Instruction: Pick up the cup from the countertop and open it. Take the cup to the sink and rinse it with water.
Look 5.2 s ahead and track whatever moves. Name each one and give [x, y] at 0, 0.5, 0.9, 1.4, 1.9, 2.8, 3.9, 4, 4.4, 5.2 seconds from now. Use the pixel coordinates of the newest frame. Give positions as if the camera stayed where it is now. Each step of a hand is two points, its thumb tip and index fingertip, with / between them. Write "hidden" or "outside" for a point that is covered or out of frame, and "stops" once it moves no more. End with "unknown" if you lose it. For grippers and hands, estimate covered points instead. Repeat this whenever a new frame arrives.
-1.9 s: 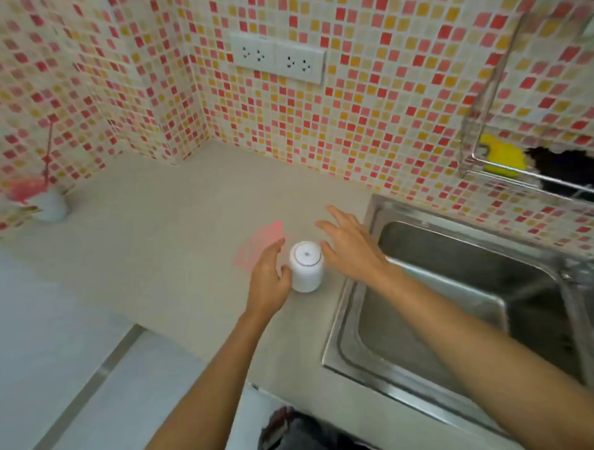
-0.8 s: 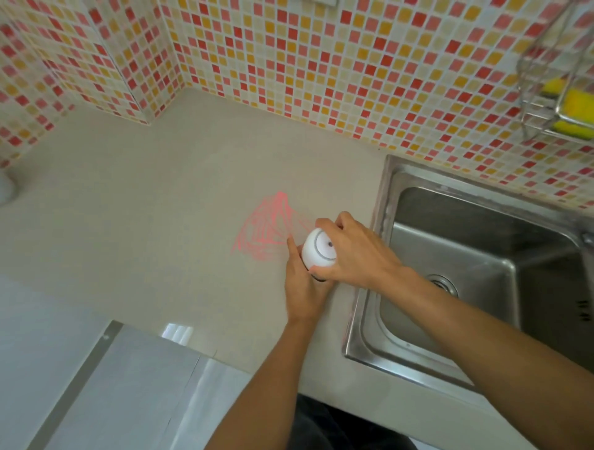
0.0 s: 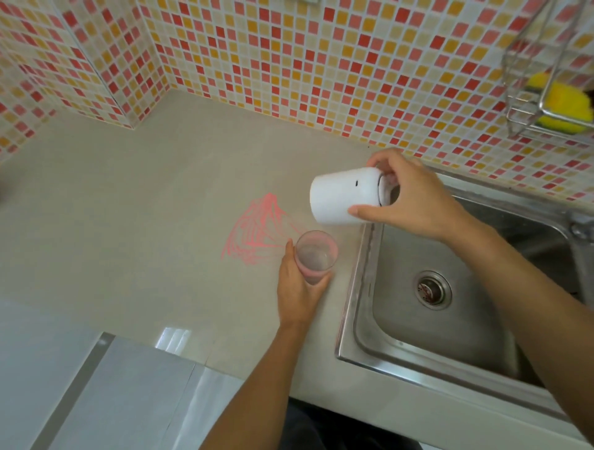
white cylindrical cup cover: [351, 195] [348, 205] [344, 212] stops
small clear plastic cup: [316, 256] [315, 256] [316, 256] [369, 281] [440, 290] [501, 276] outside outside outside outside
left hand: [332, 272]/[288, 240] [334, 270]/[298, 242] [335, 271]/[298, 244] [382, 303]/[365, 265] [423, 307]/[436, 278] [491, 292]/[499, 259] outside outside outside outside
right hand: [353, 212]/[368, 168] [339, 230]/[361, 199] [332, 241]/[354, 203] [427, 331]/[436, 306] [502, 343]/[517, 324] [584, 292]/outside outside/[584, 244] outside/[586, 246] [585, 249]/[579, 242] outside

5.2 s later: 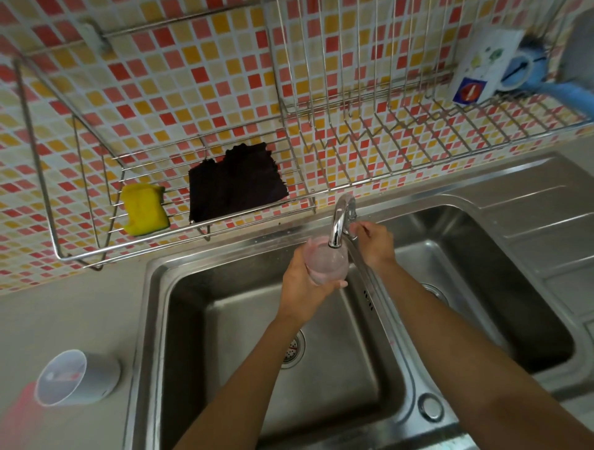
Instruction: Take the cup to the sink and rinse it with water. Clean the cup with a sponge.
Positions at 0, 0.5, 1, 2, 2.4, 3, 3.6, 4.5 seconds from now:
small clear plastic cup: [326, 261] [315, 269] [297, 316] [240, 322] [212, 325] [156, 316] [158, 317] [217, 302]
yellow and green sponge: [144, 208] [144, 208] [144, 208] [144, 208] [144, 208] [132, 199] [119, 228] [225, 318]
left hand: [347, 284]/[316, 244] [336, 293]/[305, 257] [300, 337]/[284, 304] [252, 334]/[246, 297] [227, 350]/[199, 318] [170, 343]/[143, 303] [166, 342]/[146, 302] [214, 320]/[207, 284]
right hand: [357, 226]/[351, 229] [361, 258]/[367, 245] [367, 287]/[369, 276] [363, 293]/[367, 274] [252, 293]/[244, 272] [112, 226]/[133, 195] [111, 236]/[90, 211] [242, 324]/[220, 321]

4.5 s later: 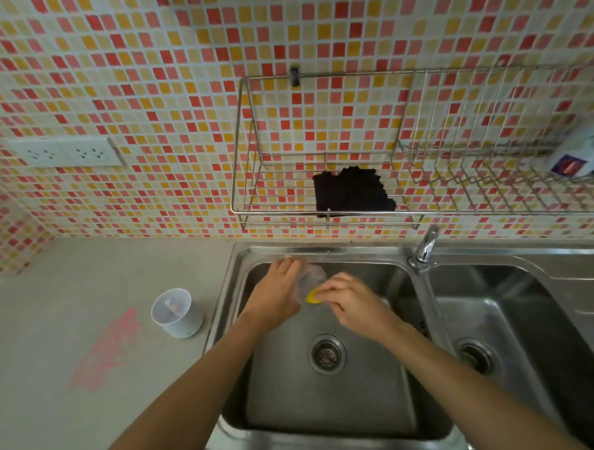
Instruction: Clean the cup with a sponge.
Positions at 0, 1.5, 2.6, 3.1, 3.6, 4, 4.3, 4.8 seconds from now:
small clear plastic cup: [310, 282] [308, 282] [301, 274] [290, 274] [286, 276] [290, 274] stops
yellow and green sponge: [315, 296] [311, 298] [308, 284] [288, 289] [294, 285] [300, 278] [300, 277] [298, 287]
left hand: [303, 296]/[305, 265] [307, 297]/[311, 259] [307, 298]/[300, 253] [293, 293]/[291, 256] [283, 296]/[288, 258] [289, 293]/[293, 257] [290, 295]/[297, 258] [294, 296]/[298, 255]
right hand: [328, 305]/[312, 297] [324, 303]/[308, 293] [317, 298]/[302, 286] [298, 294]/[283, 286] [307, 306]/[290, 294] [318, 312]/[298, 292] [314, 303]/[298, 292] [308, 301]/[291, 292]

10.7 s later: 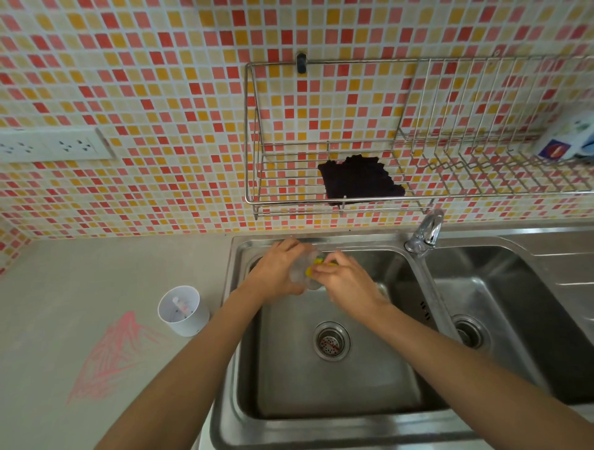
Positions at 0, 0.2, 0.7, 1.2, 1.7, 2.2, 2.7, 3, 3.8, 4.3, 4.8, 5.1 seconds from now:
small clear plastic cup: [306, 268] [306, 270] [302, 258] [302, 266] [306, 267] [308, 266] [304, 264] [304, 269] [300, 277] [292, 282] [281, 282] [279, 274]
yellow and green sponge: [316, 267] [317, 276] [313, 263] [313, 274] [312, 283] [318, 268] [311, 269] [315, 275] [312, 298] [334, 307] [336, 306] [326, 214]
left hand: [306, 289]/[311, 246] [307, 294]/[312, 246] [311, 282]/[299, 238] [303, 286]/[304, 243] [304, 286]/[310, 245] [307, 291]/[309, 241] [306, 286]/[306, 242] [302, 292]/[306, 246] [298, 302]/[304, 258] [292, 307]/[292, 260] [288, 308]/[276, 258] [291, 298]/[269, 249]
right hand: [327, 290]/[312, 279] [329, 289]/[315, 283] [323, 279]/[307, 269] [322, 285]/[307, 277] [323, 284]/[309, 277] [332, 287]/[315, 273] [324, 284]/[307, 275] [330, 286]/[311, 281] [318, 298]/[302, 291] [329, 298]/[317, 290] [331, 289]/[328, 284] [326, 200]/[326, 193]

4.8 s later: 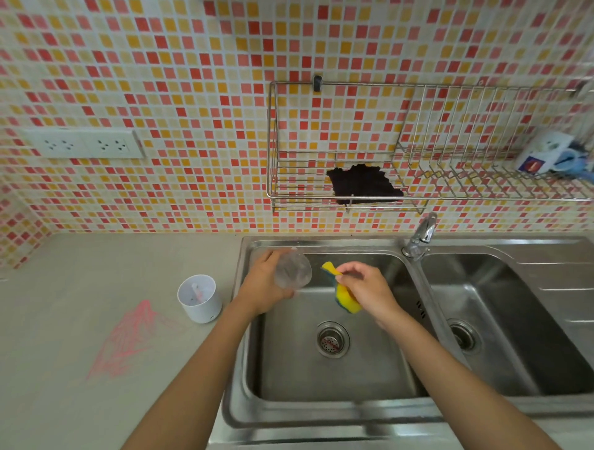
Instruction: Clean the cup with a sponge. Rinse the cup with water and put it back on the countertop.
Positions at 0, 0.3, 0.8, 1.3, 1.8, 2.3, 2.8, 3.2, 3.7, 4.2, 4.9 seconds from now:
small clear plastic cup: [292, 270] [292, 262] [294, 251] [308, 262] [398, 261] [415, 268] [411, 276] [415, 283] [409, 287] [406, 282] [404, 276]
yellow and green sponge: [343, 290] [337, 205] [310, 182] [315, 189] stops
left hand: [299, 293]/[289, 249] [302, 283]/[284, 241] [307, 271]/[288, 230] [320, 279]/[313, 250] [411, 282]/[391, 250] [429, 287]/[409, 258] [425, 289]/[406, 264] [429, 298]/[411, 271] [421, 303]/[405, 275] [418, 299]/[401, 270] [420, 293]/[398, 267]
right hand: [338, 276]/[335, 271] [338, 194]/[338, 188] [314, 176]/[310, 180] [368, 253]/[360, 247] [412, 255]/[406, 248] [405, 260]/[399, 260] [401, 260]/[396, 261] [401, 260]/[397, 261] [402, 260]/[397, 261] [409, 248]/[412, 258] [422, 243]/[415, 247]

